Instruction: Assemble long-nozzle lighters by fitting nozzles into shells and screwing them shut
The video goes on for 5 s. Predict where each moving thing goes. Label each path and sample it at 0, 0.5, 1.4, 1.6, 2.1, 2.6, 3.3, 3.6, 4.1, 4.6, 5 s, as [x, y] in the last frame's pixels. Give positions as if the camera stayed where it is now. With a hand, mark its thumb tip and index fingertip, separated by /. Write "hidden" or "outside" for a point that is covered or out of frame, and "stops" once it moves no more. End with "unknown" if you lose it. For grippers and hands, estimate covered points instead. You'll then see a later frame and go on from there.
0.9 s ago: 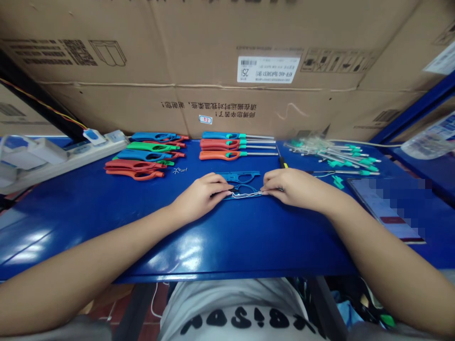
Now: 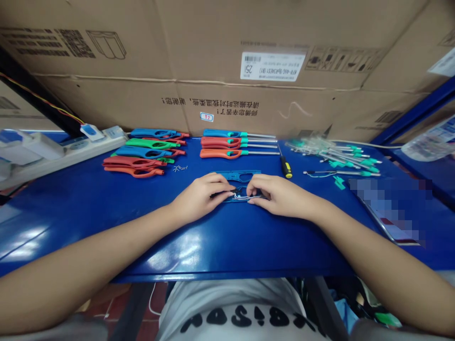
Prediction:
left hand: [233, 194]/[238, 192] [232, 194]/[238, 192] [231, 195]/[238, 192] [230, 195]/[238, 191] [233, 194]/[239, 192] [235, 194]/[240, 192] [227, 206]/[235, 188] [233, 203]/[243, 185] [236, 205]/[244, 191] [231, 203]/[242, 193] [232, 202]/[244, 201]
right hand: [251, 202]/[249, 198] [252, 200]/[251, 198] [251, 198]/[252, 199] [251, 195]/[254, 196] [250, 200]/[253, 200] [250, 201]/[254, 202] [250, 208]/[254, 202] [251, 195]/[253, 197] [248, 193]/[250, 198] [260, 201]/[256, 200] [259, 201]/[254, 202]

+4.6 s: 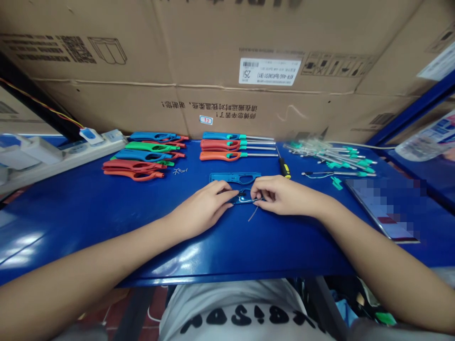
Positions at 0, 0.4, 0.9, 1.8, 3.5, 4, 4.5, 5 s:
green plastic trigger: hidden hidden hidden hidden [304, 150] [260, 174] [269, 175] [272, 176]
left hand: [232, 204]/[242, 195] [232, 204]/[244, 203] [232, 205]/[242, 204] [232, 205]/[244, 203] [223, 203]/[237, 202] [223, 204]/[237, 203] [226, 203]/[237, 201] [227, 202]/[239, 196]
right hand: [260, 202]/[256, 202] [259, 203]/[254, 203] [261, 203]/[250, 202] [258, 203]/[249, 204] [304, 156]/[299, 155] [264, 180]/[253, 176] [272, 176]/[267, 174] [274, 179]/[272, 175]

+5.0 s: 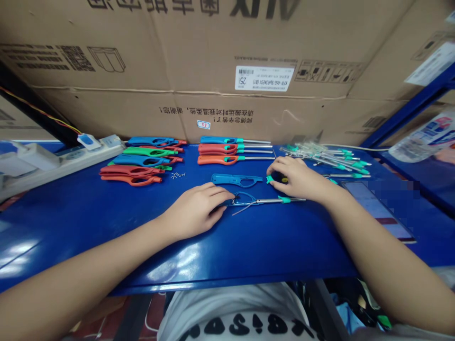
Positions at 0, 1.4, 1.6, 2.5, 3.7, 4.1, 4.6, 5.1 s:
metal nozzle with green collar and wires: [280, 200] [280, 200] [280, 200] [296, 193] [292, 189] stops
green plastic trigger: [269, 179] [273, 191] [263, 187] [236, 199] stops
right hand: [271, 182]/[269, 178] [277, 192]/[279, 191] [270, 188]/[271, 191] [244, 200]/[245, 203] [247, 202]/[246, 205] [246, 200]/[243, 200] [245, 203]/[240, 203] [246, 207]/[242, 208]

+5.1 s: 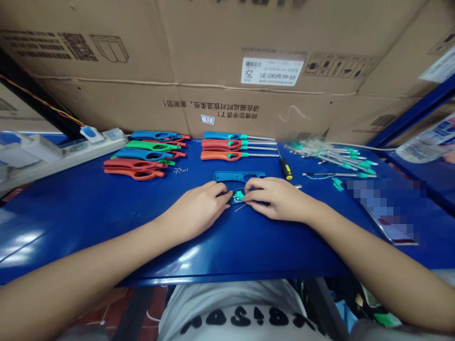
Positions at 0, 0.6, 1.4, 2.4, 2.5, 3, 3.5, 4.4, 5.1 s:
metal nozzle with green collar and wires: [299, 187] [279, 191] [281, 194] [288, 198] [288, 198] [288, 198] hidden hidden [311, 197]
clear lighter gas tank: hidden hidden hidden [305, 154] [304, 153] [244, 193] [235, 196] [233, 204] [229, 196]
left hand: [227, 205]/[232, 196] [226, 205]/[235, 191] [224, 203]/[242, 196] [232, 206]/[244, 195] [233, 206]/[245, 193] [242, 206]/[248, 189] [237, 204]/[242, 200] [240, 210]/[250, 210] [239, 200]/[239, 197]
right hand: [249, 203]/[244, 205] [312, 155]/[304, 151] [315, 154]/[309, 146] [301, 160]/[305, 157] [294, 157]/[299, 155] [239, 206]/[240, 196] [249, 199]/[244, 190] [249, 208]/[244, 209] [250, 210]/[249, 214]

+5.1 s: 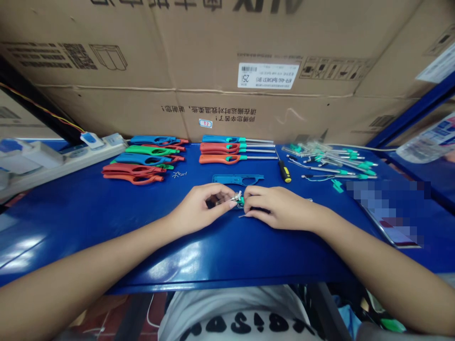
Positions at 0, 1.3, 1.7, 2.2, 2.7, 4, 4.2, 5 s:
right hand: [249, 214]/[247, 218] [244, 199]/[246, 205] [245, 200]/[244, 205] [244, 201]/[244, 206] [244, 202]/[244, 207] [242, 198]/[247, 204] [241, 198]/[245, 204] [241, 194]/[242, 201]

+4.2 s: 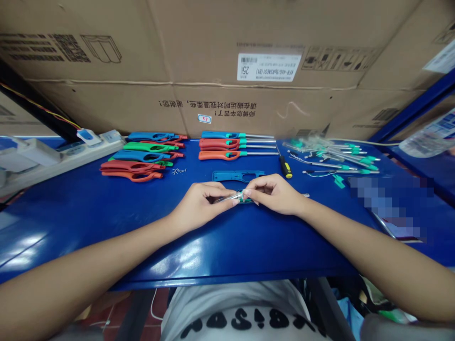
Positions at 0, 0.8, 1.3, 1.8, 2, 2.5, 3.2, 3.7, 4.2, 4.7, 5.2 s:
left hand: [238, 203]/[241, 195] [236, 198]/[238, 194] [238, 199]/[238, 194] [238, 198]/[239, 193] [237, 198]/[239, 193] [235, 194]/[236, 187] [227, 199]/[230, 196] stops
right hand: [241, 194]/[246, 201] [241, 190]/[242, 197] [242, 191]/[244, 195] [240, 189]/[243, 195] [242, 188]/[246, 194] [243, 185]/[244, 192] [247, 181]/[242, 187] [245, 198]/[234, 197] [248, 201]/[236, 201] stops

